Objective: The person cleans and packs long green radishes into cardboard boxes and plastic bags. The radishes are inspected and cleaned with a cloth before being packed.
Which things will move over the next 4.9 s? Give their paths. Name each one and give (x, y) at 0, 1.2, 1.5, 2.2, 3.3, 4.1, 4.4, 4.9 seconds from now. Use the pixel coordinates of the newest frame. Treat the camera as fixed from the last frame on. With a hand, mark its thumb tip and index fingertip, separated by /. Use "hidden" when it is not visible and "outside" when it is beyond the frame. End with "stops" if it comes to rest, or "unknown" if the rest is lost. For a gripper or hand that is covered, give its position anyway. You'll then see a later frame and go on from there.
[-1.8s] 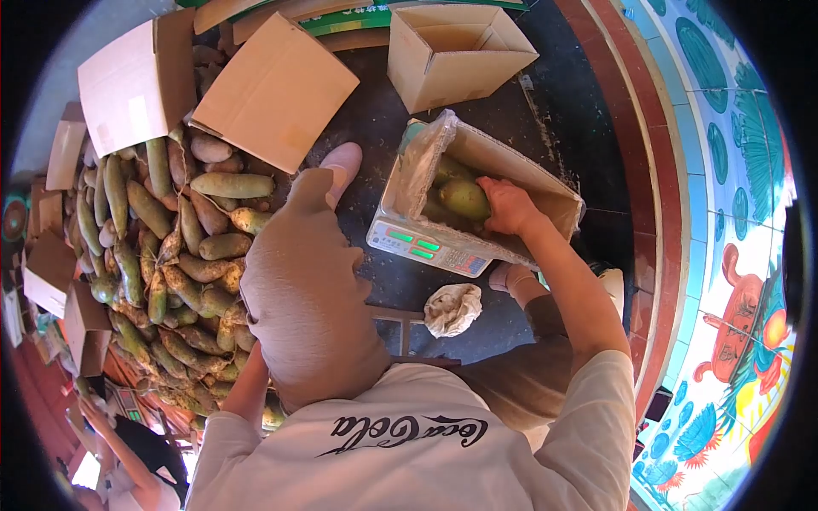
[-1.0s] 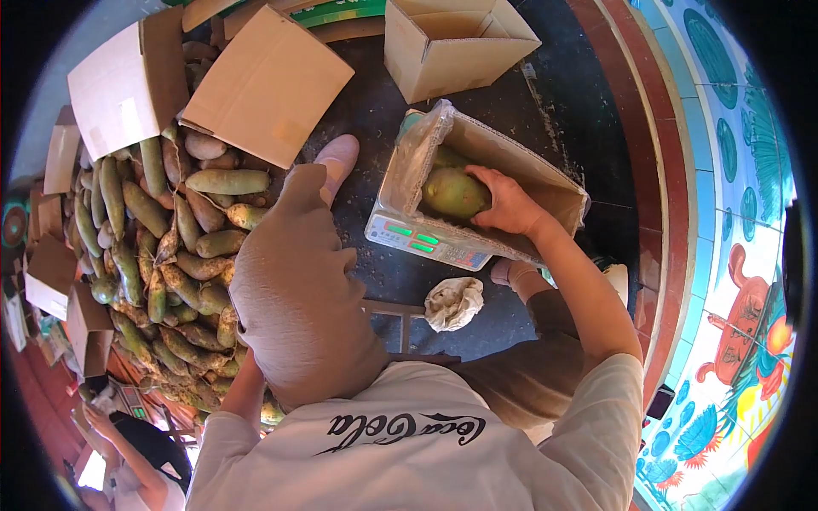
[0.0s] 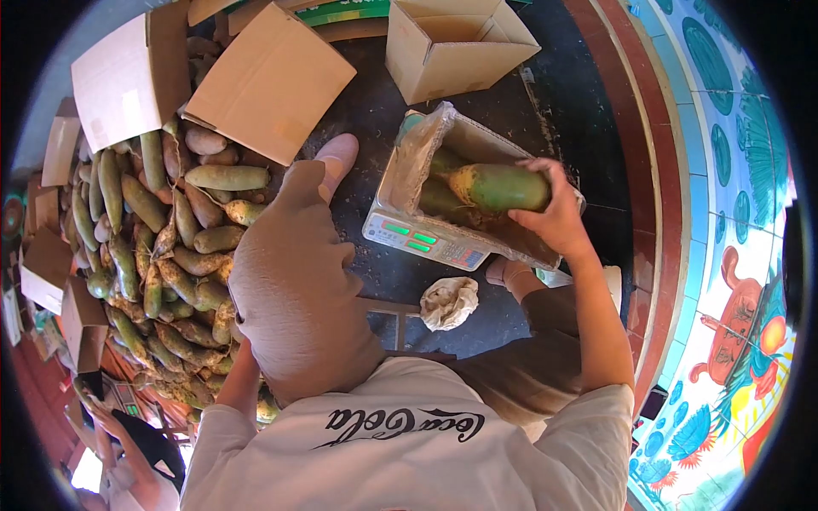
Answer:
green radish with yellow tip: (501, 188) (479, 192) hidden hidden hidden hidden hidden (500, 187)
thick green radish with long root: hidden hidden (265, 340) (269, 338) (190, 217) (464, 198) (452, 201) (441, 199)
left hand: (275, 307)/(273, 304) (263, 321)/(257, 318) (252, 350)/(244, 348) (273, 353)/(256, 343) (123, 256)/(161, 182) (238, 207)/(242, 200) (242, 236)/(243, 229) (240, 255)/(241, 251)
right hand: (515, 210)/(530, 166) (474, 209)/(475, 175) (476, 195)/(477, 166) (498, 239)/(503, 226) (267, 198)/(195, 157) (492, 228)/(505, 188) (472, 223)/(482, 186) (470, 227)/(471, 196)

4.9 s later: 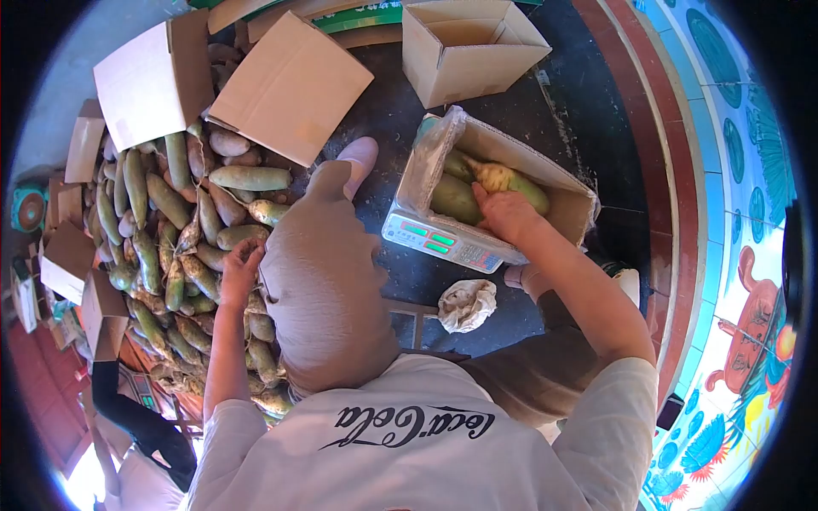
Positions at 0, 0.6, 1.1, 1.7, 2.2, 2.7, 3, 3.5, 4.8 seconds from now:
thick green radish with long root: (456, 199) (458, 195) (470, 187) hidden hidden hidden hidden hidden hidden
green radish with thin root: hidden hidden hidden (305, 388) (305, 388) (313, 380) (232, 351) (239, 341) (696, 461)
left hand: (261, 250)/(262, 246) (261, 266)/(262, 261) (253, 291)/(252, 287) (252, 380)/(248, 380) (285, 400)/(277, 393) (316, 393)/(314, 369) (246, 361)/(227, 341) (258, 355)/(235, 343) unknown
right hand: (484, 226)/(486, 196) (478, 219)/(472, 180) (469, 209)/(474, 161) (514, 202)/(508, 176) (518, 215)/(525, 196) (519, 224)/(529, 198) (520, 224)/(527, 205) (515, 216)/(526, 189) outside/(729, 409)

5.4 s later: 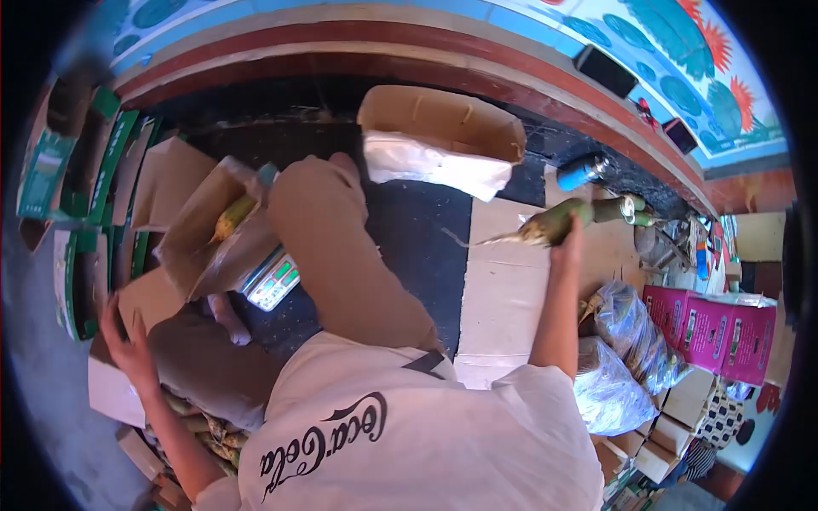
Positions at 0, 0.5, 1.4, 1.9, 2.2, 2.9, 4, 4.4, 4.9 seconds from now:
green radish with thin root: (555, 224) (527, 227) hidden hidden hidden hidden hidden hidden hidden
long green radish with brown tip: (326, 433) (326, 433) (326, 433) (326, 433) (326, 433) (355, 419) (182, 431) (98, 393) (109, 273)
left hand: (131, 314)/(112, 297) (123, 378)/(112, 374) (253, 444)/(245, 446) (313, 446)/(308, 450) (329, 430)/(321, 431) (339, 403)/(341, 411) (193, 464)/(190, 454) (107, 416)/(103, 403) (94, 303)/(105, 285)
right hand: (572, 210)/(568, 207) (535, 216)/(537, 220) (509, 193)/(509, 188) (188, 226)/(207, 217) (229, 289)/(228, 278) (248, 285)/(244, 270) (151, 322)/(149, 316) (118, 361)/(86, 354) (148, 253)/(124, 225)

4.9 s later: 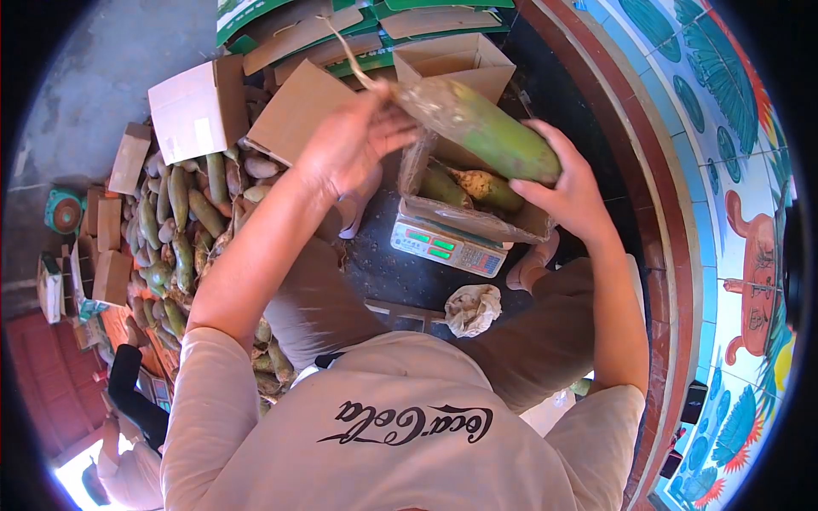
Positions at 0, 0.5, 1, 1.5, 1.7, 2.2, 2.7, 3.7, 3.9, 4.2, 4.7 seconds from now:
thick green radish with long root: (442, 187) (442, 187) (457, 201) (462, 200) (473, 204) (470, 208) (469, 208) (396, 117) (381, 83) (392, 92) (436, 133)
long green radish with brown tip: (483, 130) (503, 179) (511, 169) (519, 163) (525, 161) (497, 163) (487, 161) (530, 156) (492, 164) hidden hidden
left hand: (382, 82)/(409, 91) (440, 206)/(446, 193) (438, 188)/(446, 182) (439, 208)/(455, 182) (455, 215)/(464, 189) (451, 208)/(457, 194) (452, 223)/(447, 194) (371, 112)/(373, 96) (354, 73)/(352, 80) (374, 82)/(372, 88) (433, 131)/(417, 119)
right hand: (519, 185)/(531, 126) (528, 209)/(537, 174) (530, 193)/(538, 171) (537, 186)/(544, 172) (543, 185)/(549, 173) (516, 192)/(523, 172) (506, 181)/(513, 168) (552, 177)/(557, 142) (499, 181)/(491, 150) (484, 209)/(480, 189) (544, 170)/(547, 167)

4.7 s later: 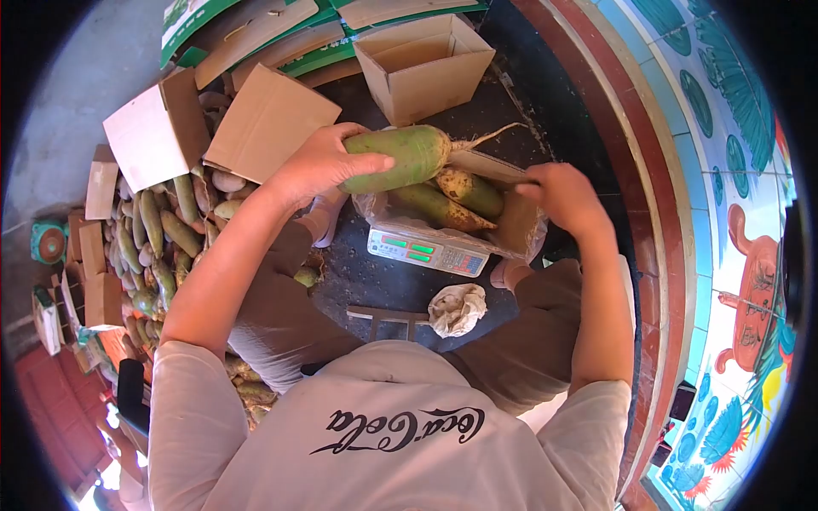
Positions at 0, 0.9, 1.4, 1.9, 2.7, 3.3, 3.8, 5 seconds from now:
thick green radish with long root: (394, 158) (450, 230) (454, 232) (483, 203) (478, 188) (423, 183) (422, 181) (442, 189)
left hand: (388, 163)/(373, 140) (447, 225)/(432, 171) (388, 188)/(412, 180) (395, 190)/(399, 179) (413, 195)/(413, 190) (403, 222)/(401, 220) (411, 221)/(404, 216) (431, 193)/(449, 180)
right hand: (526, 189)/(530, 182) (479, 266)/(499, 199) (474, 288)/(491, 216) (494, 236)/(521, 194) (486, 216)/(514, 185) (452, 210)/(453, 175) (446, 205)/(451, 178) (478, 212)/(486, 179)

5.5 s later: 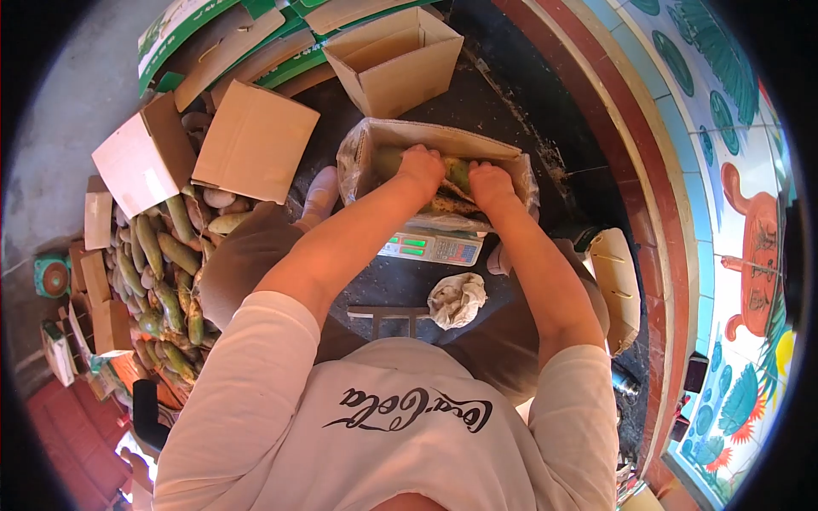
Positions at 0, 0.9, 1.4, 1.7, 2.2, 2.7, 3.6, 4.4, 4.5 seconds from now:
long green radish with brown tip: hidden hidden hidden (454, 190) (419, 189) (429, 176) (403, 178) (409, 190) (409, 190)
left hand: (428, 176)/(431, 163) (415, 185)/(426, 170) (413, 195)/(426, 168) (429, 191)/(436, 154) (399, 185)/(386, 179) (370, 231)/(369, 216) (364, 227)/(368, 215) (181, 273)/(176, 262) (201, 287)/(195, 280)
right hand: (476, 178)/(475, 170) (458, 196)/(469, 175) (442, 200)/(452, 199) (437, 162)/(442, 156) (440, 219)/(432, 163) (408, 192)/(403, 149) (404, 198)/(400, 157) (614, 213)/(601, 218) (608, 215)/(597, 222)

